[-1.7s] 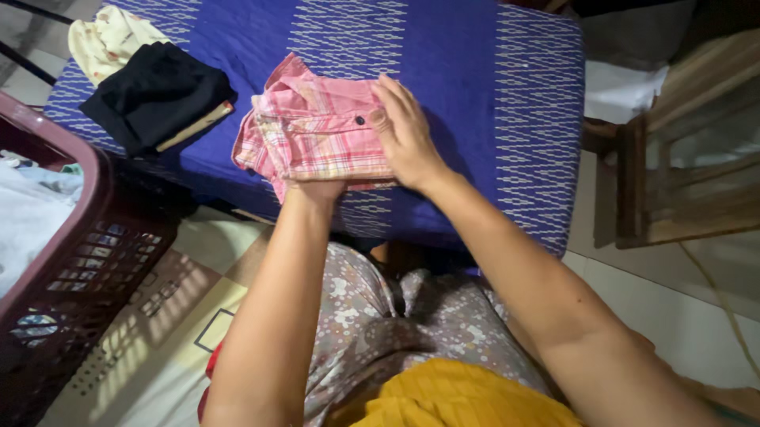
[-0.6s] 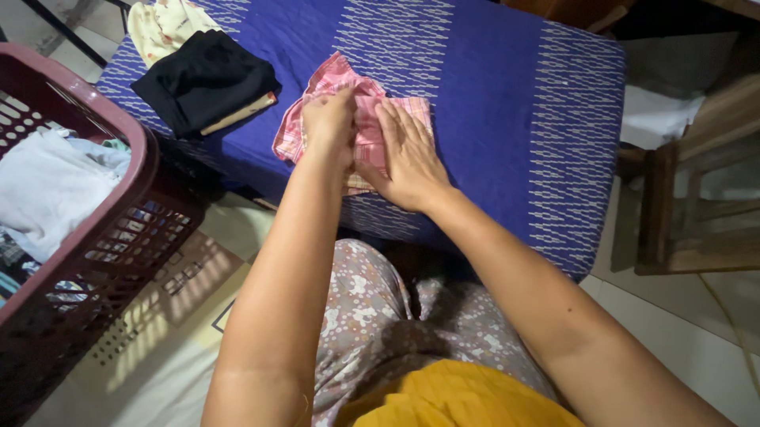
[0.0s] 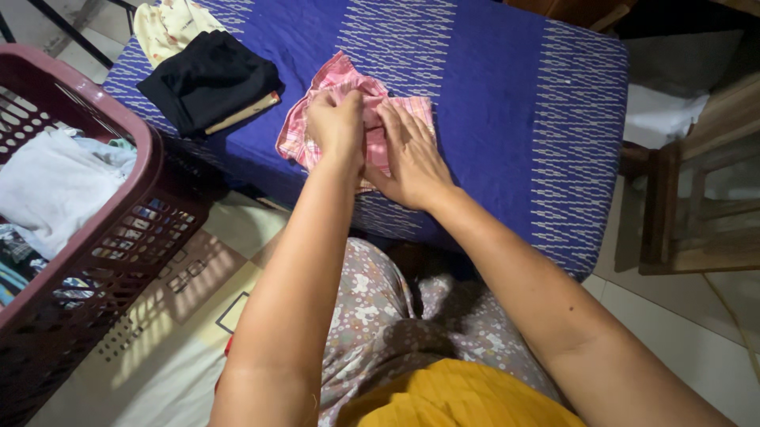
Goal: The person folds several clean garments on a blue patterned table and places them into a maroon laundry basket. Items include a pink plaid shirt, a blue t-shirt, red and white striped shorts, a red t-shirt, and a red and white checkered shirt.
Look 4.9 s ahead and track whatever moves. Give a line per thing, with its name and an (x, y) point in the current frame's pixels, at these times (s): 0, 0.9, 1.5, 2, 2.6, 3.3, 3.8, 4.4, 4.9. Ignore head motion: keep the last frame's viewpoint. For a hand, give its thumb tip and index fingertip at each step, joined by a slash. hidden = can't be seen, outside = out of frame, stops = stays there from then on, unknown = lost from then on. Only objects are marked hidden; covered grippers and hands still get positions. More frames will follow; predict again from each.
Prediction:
pink plaid shirt: (359, 126) (356, 130) (355, 129) (362, 134) (382, 89) (390, 127) (390, 131) (386, 134) (397, 137)
left hand: (357, 92)/(353, 102) (340, 156)/(332, 151) (373, 139)/(372, 117) (352, 136)/(331, 107) (348, 111)/(361, 118) (376, 142)/(371, 140) (373, 133)/(368, 139) (379, 134)/(366, 139) (387, 133)/(385, 141)
right hand: (364, 168)/(385, 101) (358, 169)/(374, 118) (371, 172)/(379, 110) (407, 135)/(437, 113) (403, 178)/(382, 156) (393, 135)/(416, 130) (398, 147)/(415, 133) (392, 139)/(408, 140) (408, 126)/(412, 137)

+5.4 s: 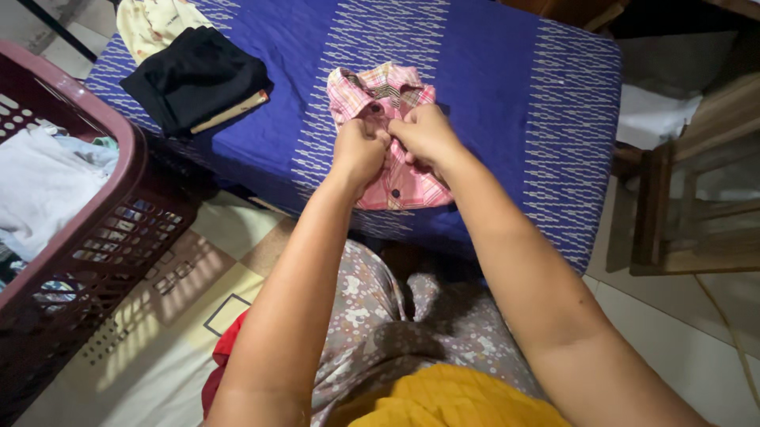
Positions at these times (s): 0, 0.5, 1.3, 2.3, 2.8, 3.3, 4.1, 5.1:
left hand: (388, 133)/(389, 142) (386, 132)/(390, 138) (386, 135)/(392, 145) (385, 131)/(382, 129) (330, 65)/(297, 59) (336, 96)/(340, 84) (347, 112)/(349, 98) (324, 73)/(314, 77)
right hand: (390, 124)/(399, 141) (382, 141)/(392, 139) (398, 139)/(396, 138) (395, 134)/(393, 136) (403, 50)/(431, 40) (430, 70)/(435, 67) (455, 58)/(450, 61) (411, 110)/(410, 104)

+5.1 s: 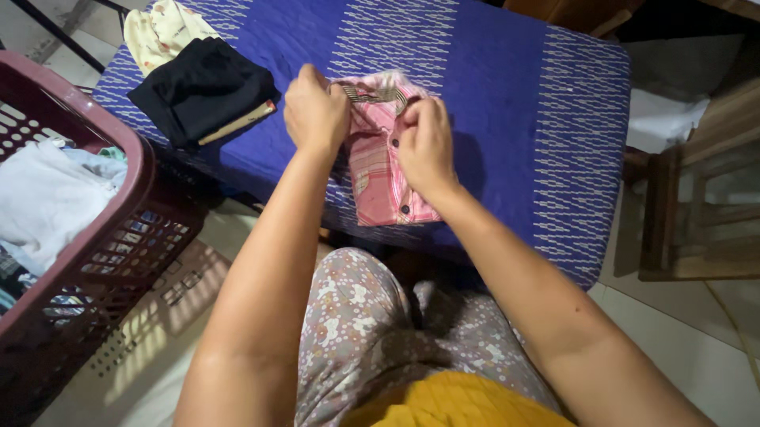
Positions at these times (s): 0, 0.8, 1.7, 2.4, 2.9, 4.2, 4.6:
pink plaid shirt: (389, 148) (404, 147) (398, 148) (312, 188) outside outside outside
left hand: (332, 83)/(323, 86) (348, 110)/(341, 104) (366, 189)/(347, 185) (280, 255)/(269, 170) outside outside outside
right hand: (419, 119)/(418, 113) (455, 109)/(454, 103) (432, 155)/(462, 133) (343, 181)/(321, 175) outside outside outside

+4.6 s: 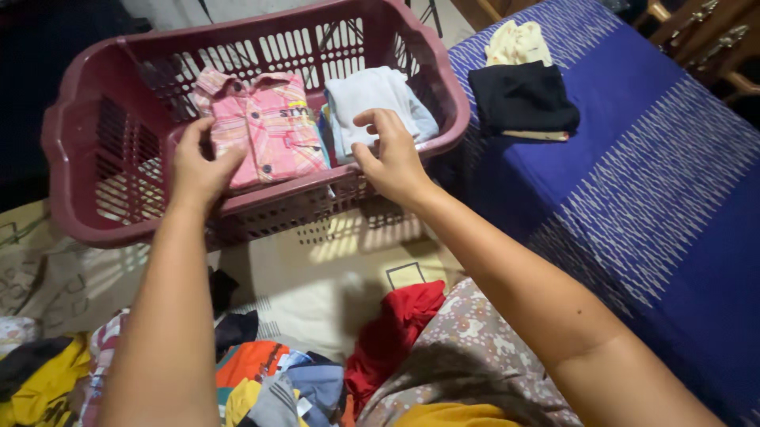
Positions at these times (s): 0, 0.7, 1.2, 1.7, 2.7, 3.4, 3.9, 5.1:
stack of folded black and cream garments: (522, 90) (522, 90) (522, 90) (522, 90) (522, 90) (514, 98) (479, 117) (130, 65)
left hand: (242, 150)/(215, 122) (188, 124)/(194, 146) (241, 130)/(270, 152) (265, 151)/(292, 159) (410, 88)/(414, 82) (512, 125)/(508, 137) (455, 80)/(509, 72) (17, 157)/(46, 143)
right hand: (358, 146)/(359, 124) (274, 144)/(266, 108) (282, 151)/(269, 110) (287, 154)/(273, 117) (549, 97)/(556, 90) (536, 141)/(547, 98) (547, 132)/(520, 100) (143, 97)/(135, 79)

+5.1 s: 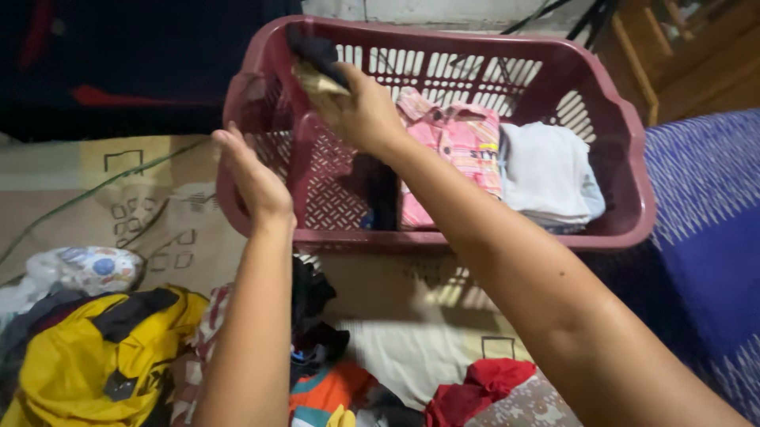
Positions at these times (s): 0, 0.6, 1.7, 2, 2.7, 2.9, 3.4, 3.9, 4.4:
stack of folded black and cream garments: (318, 64) (327, 182) (329, 183) (329, 183) (329, 183) (329, 183) (329, 183) (329, 183) hidden
blue t-shirt with dark sleeves: (309, 311) (309, 311) (321, 344) (469, 395) outside outside outside outside outside
red and white striped shorts: hidden hidden hidden (413, 388) outside outside outside stops
left hand: (220, 140)/(230, 121) (229, 131)/(240, 119) (329, 344)/(323, 317) (457, 402)/(457, 364) outside outside outside outside outside
right hand: (334, 107)/(332, 87) (309, 211)/(294, 193) (521, 380)/(508, 364) (552, 407)/(545, 346) outside outside outside outside outside

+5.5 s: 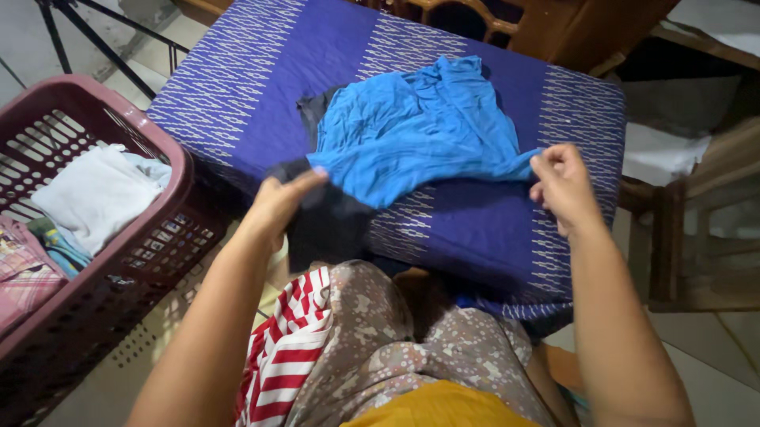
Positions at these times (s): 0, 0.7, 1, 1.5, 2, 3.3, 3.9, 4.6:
blue t-shirt with dark sleeves: (404, 142) (411, 138) (434, 54) (412, 109) (412, 110) (418, 135) (419, 125) (415, 122)
left hand: (313, 173)/(310, 172) (251, 160)/(277, 157) outside (303, 119)/(305, 125) (332, 144)/(336, 146) (291, 171)/(300, 170) (301, 136)/(272, 134) (295, 143)/(274, 138)
right hand: (536, 159)/(543, 160) (619, 143)/(623, 148) (619, 1)/outside (510, 172)/(505, 169) (497, 186)/(496, 182) (540, 207)/(551, 195) (508, 158)/(527, 144) (521, 137)/(545, 130)

